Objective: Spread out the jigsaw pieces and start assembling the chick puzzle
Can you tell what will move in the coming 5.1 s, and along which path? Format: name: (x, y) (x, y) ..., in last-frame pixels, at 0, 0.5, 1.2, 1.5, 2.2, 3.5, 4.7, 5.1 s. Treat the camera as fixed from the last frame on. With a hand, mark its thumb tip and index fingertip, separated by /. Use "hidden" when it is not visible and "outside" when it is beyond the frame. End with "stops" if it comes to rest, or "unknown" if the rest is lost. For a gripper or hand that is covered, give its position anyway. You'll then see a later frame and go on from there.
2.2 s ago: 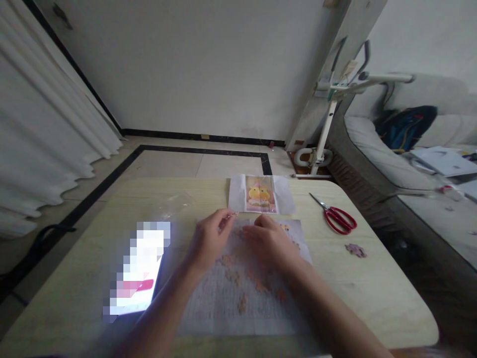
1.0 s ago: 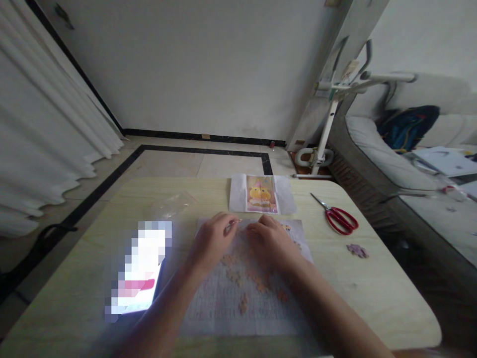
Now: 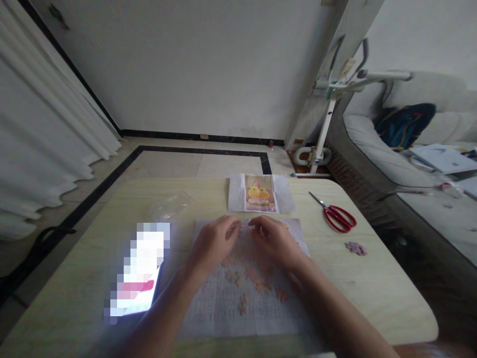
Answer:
yellow-orange jigsaw piece: hidden hidden hidden hidden (245, 225) (235, 218) (233, 215) hidden
left hand: (238, 228)/(241, 224) (240, 231)/(245, 227) (234, 224)/(239, 221) (240, 228)/(243, 223) (245, 230)/(248, 226) (235, 221)/(233, 223) (232, 217)/(231, 218) (231, 218)/(233, 211)
right hand: (257, 233)/(249, 227) (258, 229)/(251, 227) (257, 228)/(250, 227) (257, 226)/(255, 227) (252, 226)/(252, 228) (234, 261)/(234, 266) (249, 242)/(243, 239) (252, 234)/(249, 236)

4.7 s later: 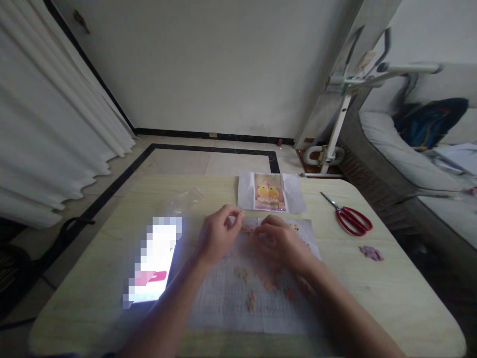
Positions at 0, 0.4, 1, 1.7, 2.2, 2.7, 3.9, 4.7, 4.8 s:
right hand: (258, 240)/(253, 237) (261, 233)/(258, 235) (260, 231)/(261, 235) (258, 232)/(260, 237) (257, 233)/(259, 236) (256, 238)/(250, 236) (278, 258)/(275, 261) (276, 258)/(269, 261) (274, 253)/(267, 255)

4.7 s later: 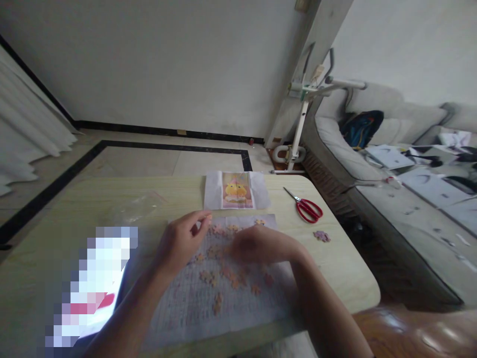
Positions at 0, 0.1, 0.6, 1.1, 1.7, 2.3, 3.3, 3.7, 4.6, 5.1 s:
pink patterned jigsaw piece: hidden hidden (237, 218) (240, 215) (244, 209) (319, 237) (326, 248) (328, 252) stops
left hand: (208, 221)/(211, 215) (208, 221)/(211, 214) (208, 220)/(212, 216) (208, 221)/(212, 216) (211, 223)/(214, 216) (211, 223)/(214, 216) (210, 223)/(213, 216) (210, 222)/(214, 216) (205, 217)/(207, 207) (202, 215)/(203, 206)
right hand: (242, 255)/(235, 259) (239, 250)/(233, 254) (241, 217)/(244, 220) (245, 217)/(246, 218) (247, 211)/(248, 207) (329, 238)/(326, 237) (298, 250)/(295, 248) (269, 246)/(267, 246) (275, 283)/(270, 274) (274, 283)/(268, 281)

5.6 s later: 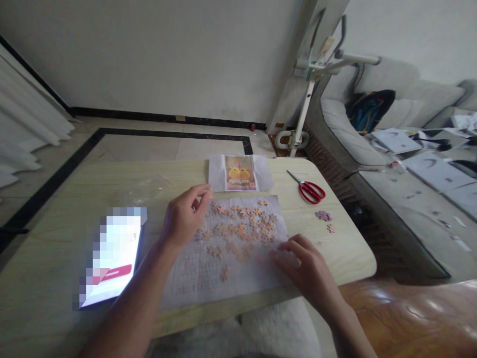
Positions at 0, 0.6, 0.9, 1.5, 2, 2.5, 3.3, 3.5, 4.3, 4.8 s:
yellow-orange jigsaw piece: hidden hidden (191, 183) (169, 179) (168, 175) (172, 174) hidden hidden (201, 186) (216, 197)
left hand: (208, 196)/(210, 188) (206, 193)/(207, 186) (190, 186)/(192, 182) (164, 184)/(166, 174) (161, 182)/(163, 173) (169, 183)/(170, 173) (172, 183)/(175, 174) (174, 183)/(176, 175) (199, 189)/(201, 181) (215, 193)/(217, 195)
right hand: (274, 255)/(275, 254) (255, 257)/(256, 263) (258, 256)/(256, 263) (239, 248)/(237, 254) (183, 238)/(183, 243) (184, 240)/(185, 244) (247, 212)/(244, 215) (244, 212)/(241, 207) (243, 214)/(242, 215) (231, 200)/(237, 203)

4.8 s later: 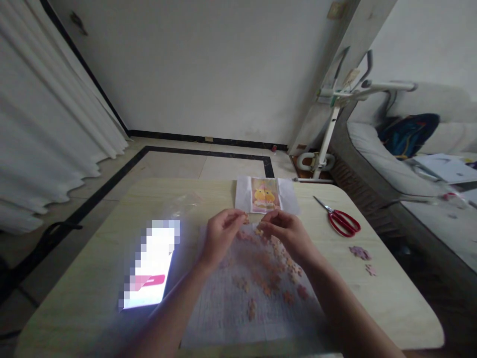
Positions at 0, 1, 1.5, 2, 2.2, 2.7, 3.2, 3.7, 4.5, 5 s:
yellow-orange jigsaw piece: (245, 220) (253, 226) (253, 226) (253, 224) (247, 219) (248, 220) (248, 219) (248, 219) (254, 228) (255, 231)
peach jigsaw piece: (259, 228) (258, 230) (258, 230) (258, 226) (270, 218) hidden hidden hidden hidden hidden
left hand: (245, 216)/(246, 218) (253, 222)/(252, 222) (254, 222)/(253, 223) (254, 223)/(253, 224) (248, 218)/(245, 219) (249, 220)/(246, 222) (246, 218)/(245, 220) (248, 219)/(246, 222) (254, 225)/(252, 226) (257, 228)/(255, 230)
right hand: (259, 225)/(264, 227) (260, 221)/(263, 227) (260, 222)/(263, 228) (259, 225)/(259, 221) (272, 216)/(274, 219) (275, 227)/(273, 229) (273, 239)/(267, 241) (278, 241)/(272, 244) (267, 232)/(267, 233) (260, 229)/(263, 230)

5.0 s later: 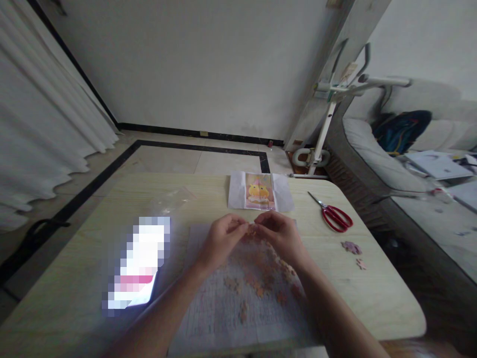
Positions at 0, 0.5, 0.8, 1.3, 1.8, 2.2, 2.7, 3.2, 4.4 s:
left hand: (250, 224)/(248, 226) (250, 223)/(247, 226) (250, 223)/(247, 225) (251, 223)/(247, 222) (250, 222)/(248, 221) (250, 223)/(248, 219) (246, 219)/(248, 218) (236, 216)/(236, 224) (223, 217)/(222, 224)
right hand: (253, 225)/(256, 226) (252, 226)/(253, 229) (252, 226)/(254, 229) (254, 225)/(252, 223) (255, 223)/(252, 222) (251, 225)/(253, 226) (259, 225)/(259, 225) (257, 227)/(254, 221) (245, 236)/(238, 230)

